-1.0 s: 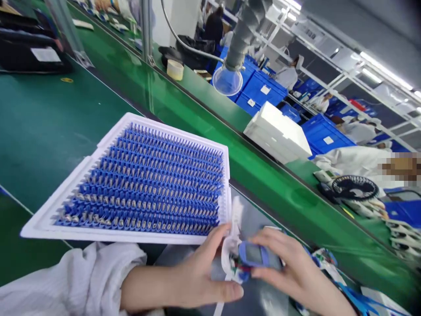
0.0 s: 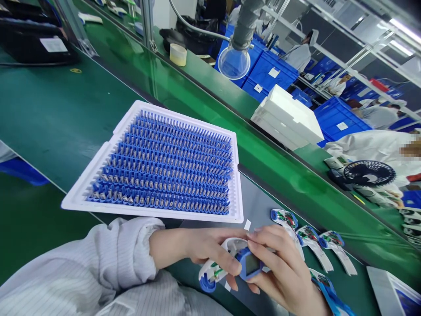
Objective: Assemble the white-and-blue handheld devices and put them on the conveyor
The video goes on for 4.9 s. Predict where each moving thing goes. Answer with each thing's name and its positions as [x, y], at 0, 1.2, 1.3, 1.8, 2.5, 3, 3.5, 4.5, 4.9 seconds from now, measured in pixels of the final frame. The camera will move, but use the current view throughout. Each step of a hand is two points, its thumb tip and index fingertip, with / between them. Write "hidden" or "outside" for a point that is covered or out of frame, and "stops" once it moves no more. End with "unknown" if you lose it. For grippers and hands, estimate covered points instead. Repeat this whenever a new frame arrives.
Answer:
white-and-blue handheld device: [232, 261] [234, 239] [237, 242] [241, 253] [244, 244] [241, 252] [349, 266] [406, 313] [406, 313]
white-and-blue handheld device: [287, 222] [287, 222] [287, 222] [287, 222] [287, 222] [287, 222] [287, 222] [291, 222] [268, 267]
left hand: [243, 278]/[273, 258] [244, 243]/[255, 230] [245, 246]/[256, 229] [250, 261]/[258, 242] [251, 298]/[256, 239] [249, 288]/[256, 250] [250, 308]/[261, 265] [248, 296]/[254, 265] [263, 283]/[262, 242]
right hand: [251, 268]/[245, 245] [264, 267]/[257, 276] [269, 267]/[267, 275] [265, 261]/[267, 269] [259, 267]/[246, 259] [255, 271]/[243, 265] [356, 269]/[357, 272] [287, 229]/[294, 216] [272, 268]/[271, 233]

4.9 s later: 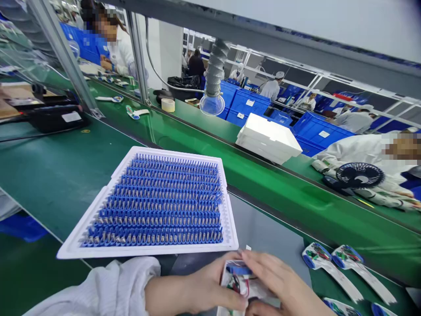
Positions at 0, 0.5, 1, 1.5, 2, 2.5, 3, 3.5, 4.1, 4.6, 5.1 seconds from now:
white-and-blue handheld device: [239, 283] [195, 209] [216, 232] [217, 233] [217, 226] [217, 229] [217, 232] [220, 234] [283, 196] stops
white-and-blue handheld device: [320, 260] [320, 260] [320, 260] [320, 260] [320, 260] [320, 260] [320, 260] [320, 260] [320, 260] [320, 260] [273, 299]
left hand: [247, 308]/[252, 265] [203, 209]/[194, 194] [218, 245]/[216, 208] [230, 244]/[218, 208] [221, 231]/[213, 208] [224, 236]/[217, 212] [226, 238]/[216, 216] [226, 239]/[215, 218] [227, 237]/[223, 220] [237, 266]/[237, 250] [237, 266]/[237, 249]
right hand: [263, 293]/[254, 251] [226, 228]/[220, 231] [235, 234]/[236, 238] [237, 235]/[238, 239] [227, 244]/[231, 222] [230, 238]/[227, 228] [230, 240]/[228, 232] [245, 247]/[239, 228] [282, 208]/[281, 207] [294, 231]/[295, 214] [268, 290]/[270, 253]

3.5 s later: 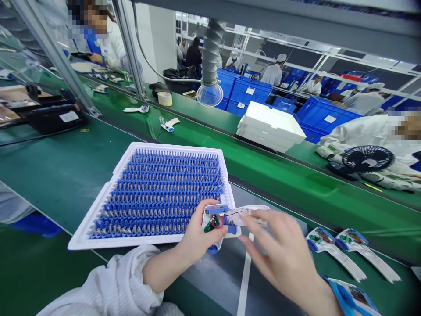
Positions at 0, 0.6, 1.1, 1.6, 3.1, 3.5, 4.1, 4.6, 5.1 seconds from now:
white-and-blue handheld device: [220, 219] [311, 205] stops
white-and-blue handheld device: [324, 243] [324, 243] [324, 243] [274, 274] [197, 215] [197, 206] [201, 207] [195, 207] [186, 214]
left hand: [228, 225]/[216, 206] [229, 223]/[225, 208] [239, 249]/[239, 235] [239, 249]/[239, 235] [220, 237]/[228, 205] [209, 222]/[211, 192] [224, 221]/[211, 190] [221, 222]/[208, 190] [219, 235]/[207, 195]
right hand: [246, 231]/[240, 214] [285, 195]/[284, 194] [297, 216]/[298, 200] [271, 271]/[273, 237] [217, 216]/[219, 212] [252, 237]/[247, 244] [230, 226]/[233, 214] [232, 225]/[225, 215] [235, 229]/[226, 228]

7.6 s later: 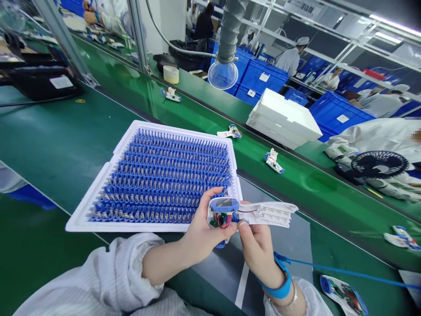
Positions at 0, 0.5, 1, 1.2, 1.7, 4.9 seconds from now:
white-and-blue handheld device: [230, 215] [231, 215] [233, 216] [233, 215] [243, 216] [360, 209]
white-and-blue handheld device: [231, 133] [231, 133] [231, 133] [231, 133] [231, 133] outside
left hand: [238, 225]/[222, 192] [242, 220]/[227, 196] [243, 223]/[227, 196] [243, 223]/[227, 197] [245, 218]/[227, 197] unknown
right hand: [240, 222]/[239, 204] [264, 220]/[269, 207] [249, 224]/[246, 217] [250, 223]/[246, 214] [262, 221]/[249, 210] outside/[262, 307]

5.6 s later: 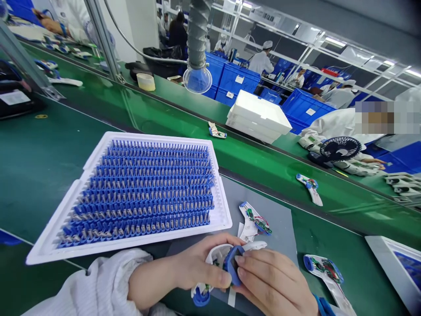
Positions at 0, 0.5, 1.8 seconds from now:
white-and-blue handheld device: [222, 266] [226, 273] [228, 254]
left hand: [229, 287]/[242, 251] [240, 298]/[243, 267] [246, 298]/[234, 244]
right hand: [244, 288]/[236, 275] [247, 268]/[244, 268] [237, 254]/[233, 254]

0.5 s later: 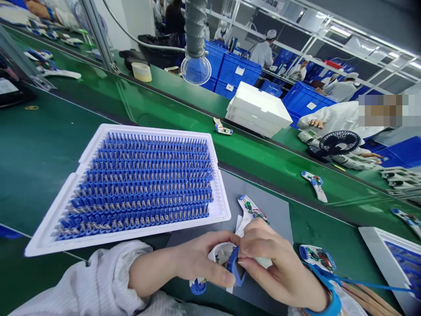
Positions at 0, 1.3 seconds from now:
white-and-blue handheld device: [225, 262] [226, 245]
left hand: [239, 285]/[242, 256] [244, 284]/[233, 235]
right hand: [246, 257]/[243, 257] [236, 244]/[232, 244]

